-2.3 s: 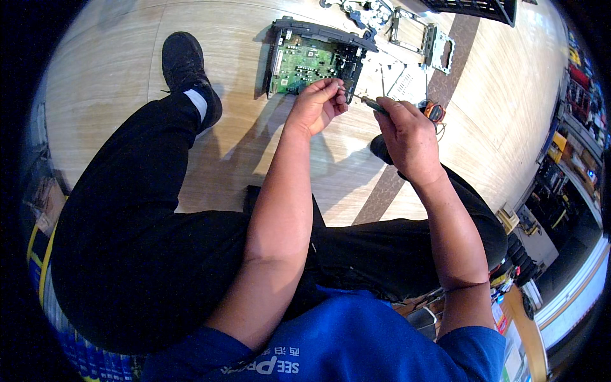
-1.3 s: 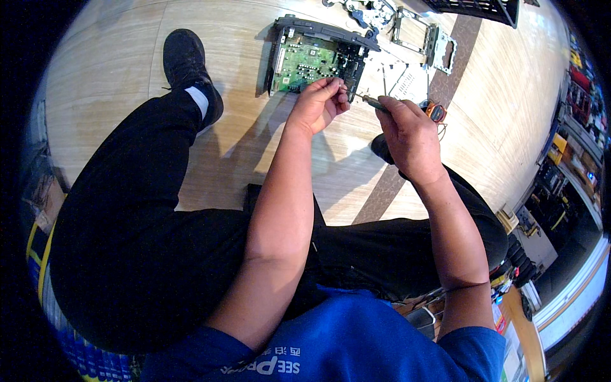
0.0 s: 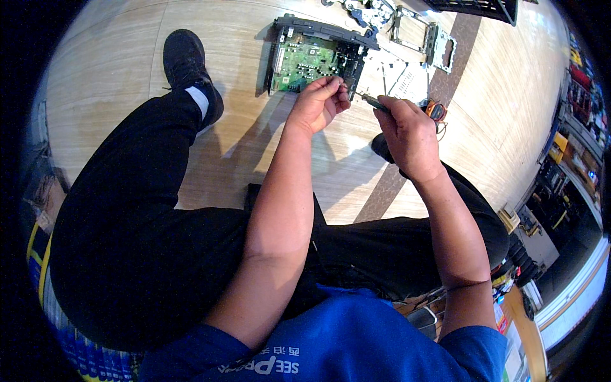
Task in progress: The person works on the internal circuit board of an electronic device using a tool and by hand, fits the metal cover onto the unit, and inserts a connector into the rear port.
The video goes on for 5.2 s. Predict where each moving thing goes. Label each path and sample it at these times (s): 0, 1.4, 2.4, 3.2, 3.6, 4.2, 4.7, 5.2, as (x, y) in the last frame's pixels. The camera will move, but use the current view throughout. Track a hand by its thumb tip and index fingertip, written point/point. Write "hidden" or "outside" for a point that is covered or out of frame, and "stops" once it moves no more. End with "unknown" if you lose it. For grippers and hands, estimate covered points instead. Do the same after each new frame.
small green-handled screwdriver: (371, 100) (370, 101) (293, 87) (297, 85) (295, 86) (294, 85) (295, 85) (307, 81)
left hand: (337, 80)/(339, 82) (334, 78)/(342, 79) (295, 84)/(307, 77) (293, 85)/(304, 78) (289, 85)/(301, 78) (288, 83)/(301, 77) (291, 85)/(302, 75) (298, 81)/(303, 74)
right hand: (380, 113)/(382, 101) (378, 113)/(380, 100) (300, 99)/(301, 90) (301, 96)/(306, 90) (299, 94)/(303, 90) (299, 93)/(302, 89) (302, 94)/(306, 91) (311, 89)/(312, 81)

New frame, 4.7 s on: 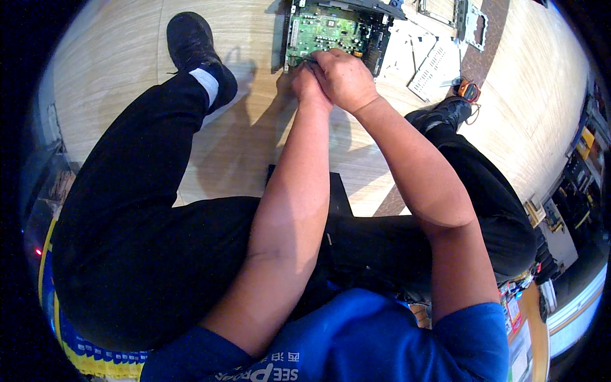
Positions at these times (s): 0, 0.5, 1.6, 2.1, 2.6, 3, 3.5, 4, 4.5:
small green-handled screwdriver: (309, 59) (322, 55) (309, 50) stops
left hand: (307, 60)/(319, 49) (315, 56)/(321, 48) (306, 62)/(287, 53) (281, 55)/(303, 44) (285, 55)/(303, 47) (284, 54)/(304, 46) (284, 55)/(307, 48) (281, 54)/(306, 49) (287, 51)/(306, 64)
right hand: (317, 70)/(322, 66) (328, 63)/(329, 54) (314, 55)/(316, 46) (315, 54)/(317, 45) unknown

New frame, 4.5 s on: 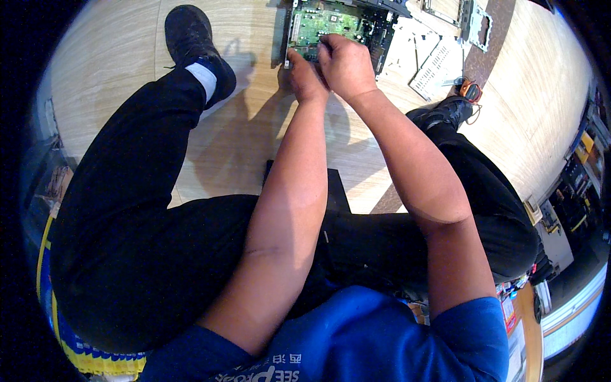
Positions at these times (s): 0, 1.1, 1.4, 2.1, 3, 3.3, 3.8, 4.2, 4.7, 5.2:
small green-handled screwdriver: (316, 45) (319, 50) (333, 48) (328, 46) (311, 45) (310, 47) (296, 49) stops
left hand: (290, 45)/(309, 59) (327, 63)/(318, 57) (338, 53)/(335, 65) (318, 56)/(309, 55) (315, 59)/(304, 52) (324, 57)/(315, 51) (307, 61)/(299, 50) (310, 67)/(306, 54) (314, 70)/(303, 56) (310, 66)/(301, 53)
right hand: (320, 47)/(324, 44) (314, 67)/(317, 59) (339, 61)/(343, 56) (314, 53)/(321, 50) (307, 58)/(318, 52) (312, 58)/(323, 54) (301, 61)/(309, 55) (311, 63)/(317, 58) (309, 64)/(308, 54) (311, 60)/(313, 53)

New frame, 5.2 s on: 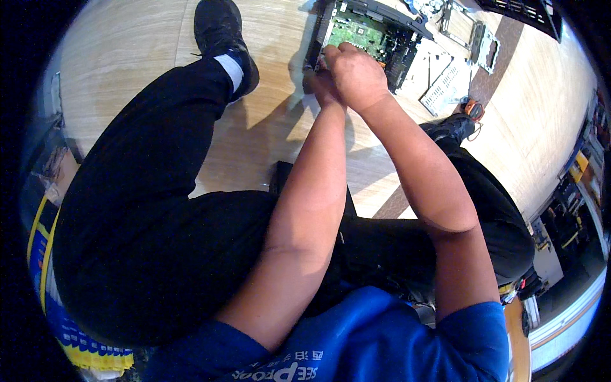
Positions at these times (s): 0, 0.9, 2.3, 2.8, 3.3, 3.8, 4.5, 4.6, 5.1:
small green-handled screwdriver: (324, 55) (323, 56) hidden (353, 56) (327, 54) (320, 54) (319, 53) hidden hidden
right hand: (333, 67)/(336, 61) (335, 69)/(333, 61) (318, 63)/(322, 61) (348, 65)/(350, 55) (331, 65)/(336, 58) (318, 68)/(331, 61) (317, 66)/(331, 62) (315, 67)/(326, 62) (323, 61)/(336, 65)

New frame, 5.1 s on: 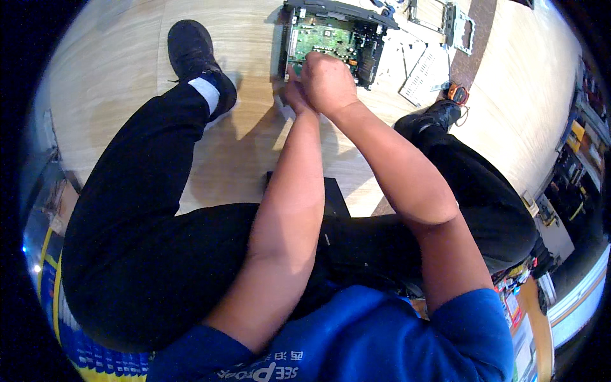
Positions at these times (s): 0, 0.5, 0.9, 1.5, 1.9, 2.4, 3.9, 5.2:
left hand: (307, 78)/(297, 70) (309, 78)/(301, 68) (304, 77)/(298, 66) (298, 76)/(295, 65) (296, 73)/(296, 63) (293, 72)/(296, 62) (297, 61)/(301, 59) (289, 58)/(279, 50)
right hand: (299, 69)/(312, 72) (287, 78)/(298, 70) (295, 81)/(283, 65) (295, 76)/(298, 65) (295, 82)/(290, 66) (290, 79)/(289, 64) (274, 57)/(273, 53) (295, 55)/(293, 49)

